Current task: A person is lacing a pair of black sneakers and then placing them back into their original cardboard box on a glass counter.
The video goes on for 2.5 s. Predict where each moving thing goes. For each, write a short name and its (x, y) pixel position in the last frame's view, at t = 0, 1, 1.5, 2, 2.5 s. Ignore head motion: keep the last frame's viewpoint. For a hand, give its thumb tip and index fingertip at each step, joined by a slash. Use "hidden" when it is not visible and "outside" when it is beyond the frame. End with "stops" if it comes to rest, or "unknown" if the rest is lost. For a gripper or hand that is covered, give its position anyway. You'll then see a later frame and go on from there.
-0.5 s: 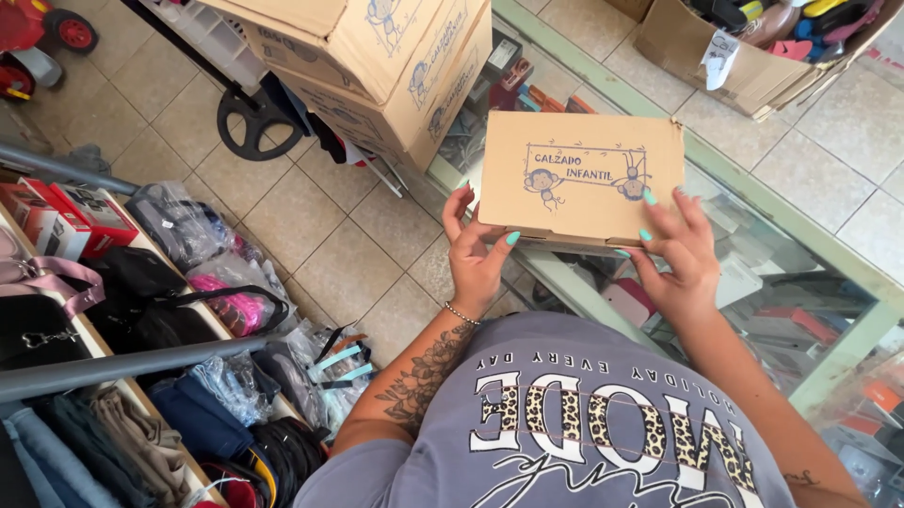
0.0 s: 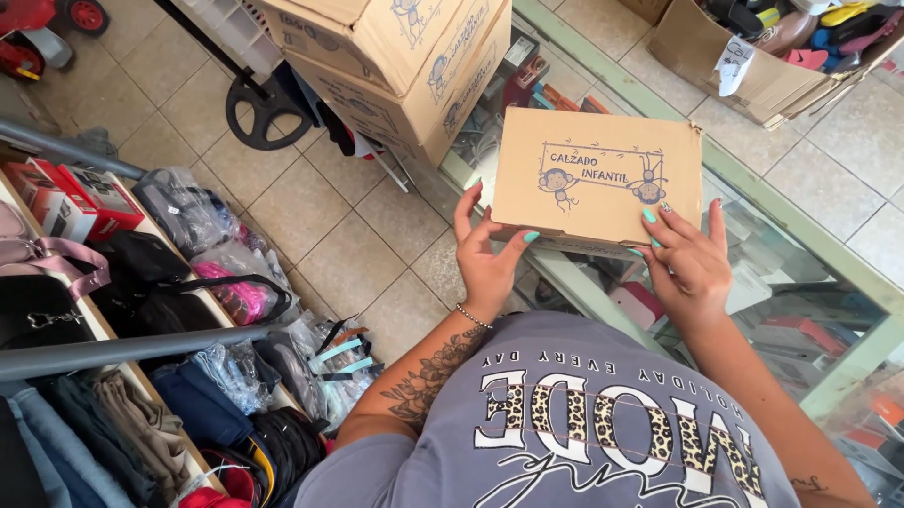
brown cardboard shoe box: (597, 179) (589, 185) (606, 165) (622, 177) (575, 176)
left hand: (533, 230)/(515, 225) (533, 231)/(477, 198) (560, 301)/(503, 227) (562, 288)/(555, 242) (491, 266)/(500, 244)
right hand: (636, 243)/(653, 257) (641, 239)/(652, 225) (707, 183)/(723, 148) (707, 128)/(709, 126) (660, 132)/(667, 104)

